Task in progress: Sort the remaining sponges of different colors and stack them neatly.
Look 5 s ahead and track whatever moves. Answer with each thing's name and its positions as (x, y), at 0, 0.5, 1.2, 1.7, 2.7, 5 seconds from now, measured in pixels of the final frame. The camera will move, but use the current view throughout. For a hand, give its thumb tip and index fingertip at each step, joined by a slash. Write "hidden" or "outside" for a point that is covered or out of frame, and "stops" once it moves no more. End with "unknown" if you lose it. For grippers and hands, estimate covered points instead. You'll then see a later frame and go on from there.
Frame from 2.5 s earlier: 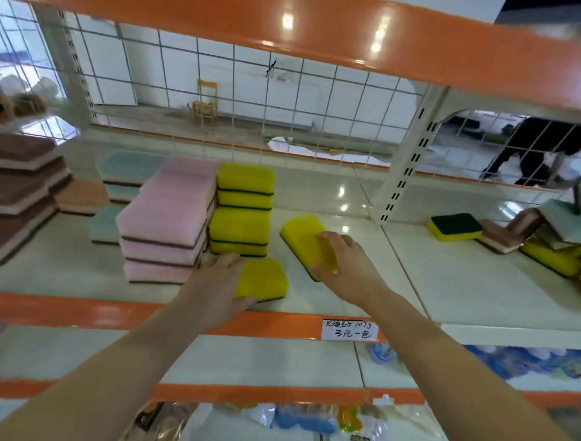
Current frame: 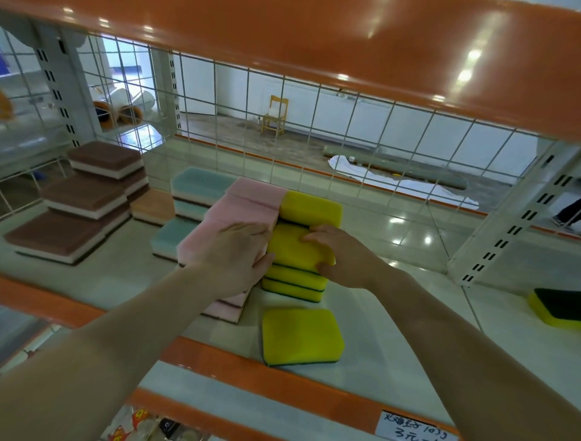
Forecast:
yellow sponge with green scouring pad: (298, 247) (297, 248) (300, 260) stops
yellow sponge with green scouring pad: (301, 336) (301, 336) (301, 336) (301, 336) (310, 316) (304, 234)
left hand: (278, 240)/(275, 224) (277, 246)/(273, 232) (292, 273)/(288, 259) (299, 297)/(294, 289) (273, 270)/(264, 258) unknown
right hand: (315, 266)/(299, 234) (312, 268)/(295, 233) (327, 283)/(319, 252) (331, 323)/(319, 286) (315, 333)/(315, 283) (307, 245)/(312, 214)

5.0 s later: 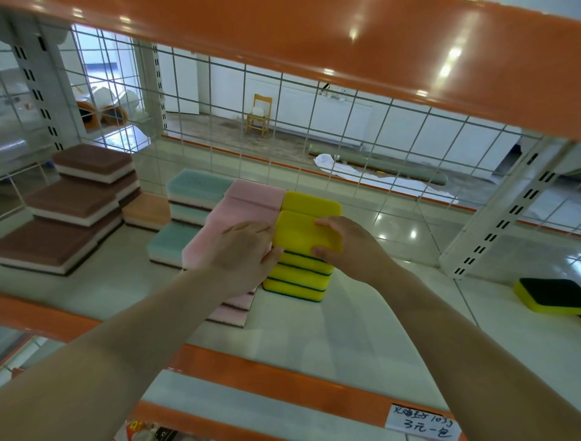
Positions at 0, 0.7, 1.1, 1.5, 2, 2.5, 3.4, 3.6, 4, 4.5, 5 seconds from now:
right hand: (310, 246)/(313, 215) (309, 252)/(318, 210) (310, 255)/(321, 213) (333, 272)/(342, 232) (405, 329)/(418, 283) (574, 430)/(577, 370) outside outside outside outside outside

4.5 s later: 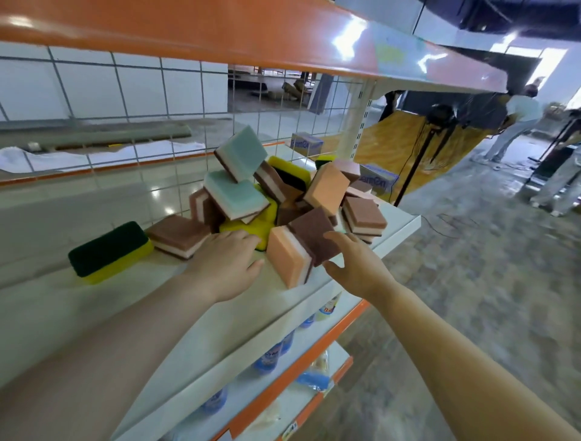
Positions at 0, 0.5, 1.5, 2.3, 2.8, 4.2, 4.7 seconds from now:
orange sponge with brown scouring pad: (327, 188) (327, 188) (326, 190) (325, 192) (334, 192) (350, 190) (335, 188)
left hand: (268, 252)/(265, 233) (330, 240)/(307, 201) (308, 232)/(282, 203) (308, 229)/(286, 205) (316, 242)/(290, 217) (316, 248)/(294, 228) (295, 253)/(275, 231)
right hand: (323, 258)/(322, 227) (368, 232)/(366, 212) (329, 204)/(334, 165) (324, 211)/(335, 163) (332, 210)/(347, 161) (345, 208)/(363, 162) (333, 206)/(351, 156)

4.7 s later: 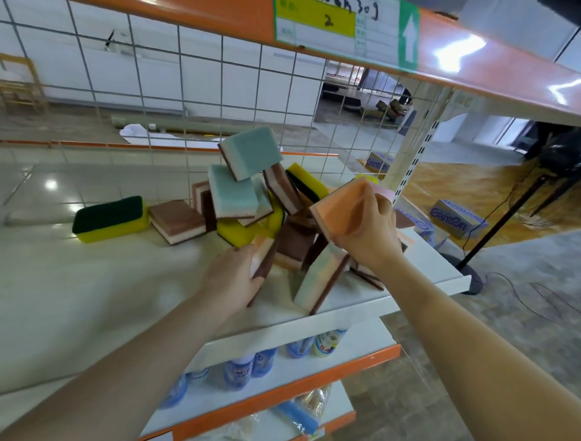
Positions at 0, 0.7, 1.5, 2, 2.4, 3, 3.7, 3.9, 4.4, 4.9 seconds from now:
orange sponge with brown scouring pad: (341, 211) (267, 214) (57, 307) outside outside outside hidden hidden hidden hidden
orange sponge with brown scouring pad: (260, 264) (204, 261) outside outside outside hidden hidden hidden hidden hidden
left hand: (266, 271)/(256, 241) (205, 276)/(198, 245) outside outside outside unknown
right hand: (329, 231)/(368, 178) (257, 234)/(292, 170) (71, 335)/(127, 230) outside outside outside unknown

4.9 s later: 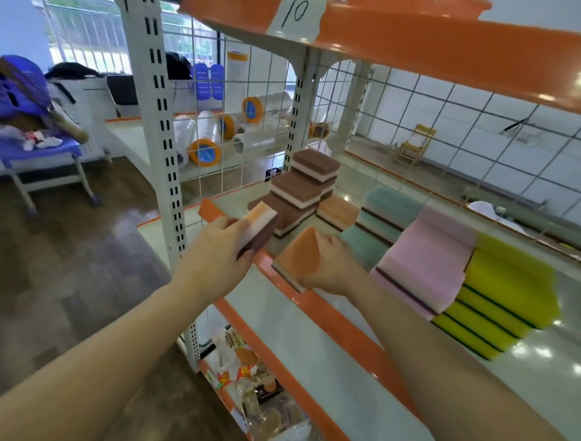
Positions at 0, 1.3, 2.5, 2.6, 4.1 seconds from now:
orange sponge with brown scouring pad: (257, 227) (267, 212) (309, 223) (318, 219) (350, 168)
left hand: (253, 247)/(249, 218) (255, 221)/(275, 193) (262, 223)/(276, 185) (267, 221)/(280, 185) (313, 182)/(321, 153)
right hand: (296, 278)/(315, 225) (308, 206)/(325, 199) (311, 236)/(330, 206) (320, 233)/(337, 203) (345, 185)/(363, 169)

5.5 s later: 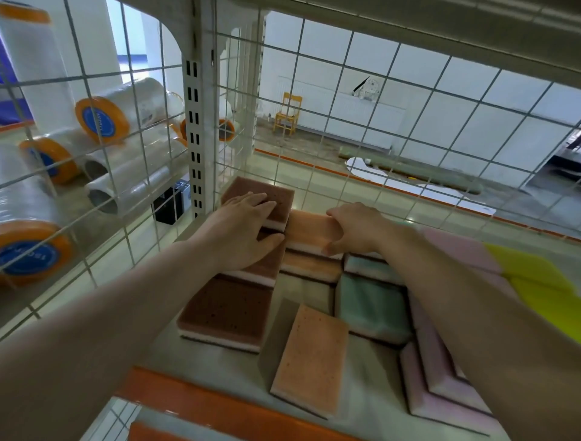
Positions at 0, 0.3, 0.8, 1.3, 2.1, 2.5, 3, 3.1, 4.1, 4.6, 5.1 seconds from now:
orange sponge with brown scouring pad: (311, 359) (311, 359) (311, 359) (311, 359) (309, 353) (309, 352) (324, 297) (329, 290) (328, 269) (317, 282) (321, 277)
left hand: (286, 232)/(279, 192) (286, 232)/(279, 191) (289, 235)/(287, 197) (289, 267)/(294, 232) (285, 318)/(290, 292) (278, 317)/(284, 291) (263, 296)/(276, 261) (280, 313)/(286, 260) (323, 310)/(294, 256) (297, 320)/(289, 253) (283, 310)/(282, 236)
right hand: (319, 251)/(325, 220) (323, 255)/(325, 222) (318, 251)/(318, 211) (324, 289)/(319, 247) (307, 392)/(301, 304) (303, 392)/(298, 304) (318, 321)/(318, 259) (321, 312)/(328, 251) (325, 271)/(349, 227) (336, 329)/(339, 242) (335, 320)/(333, 252)

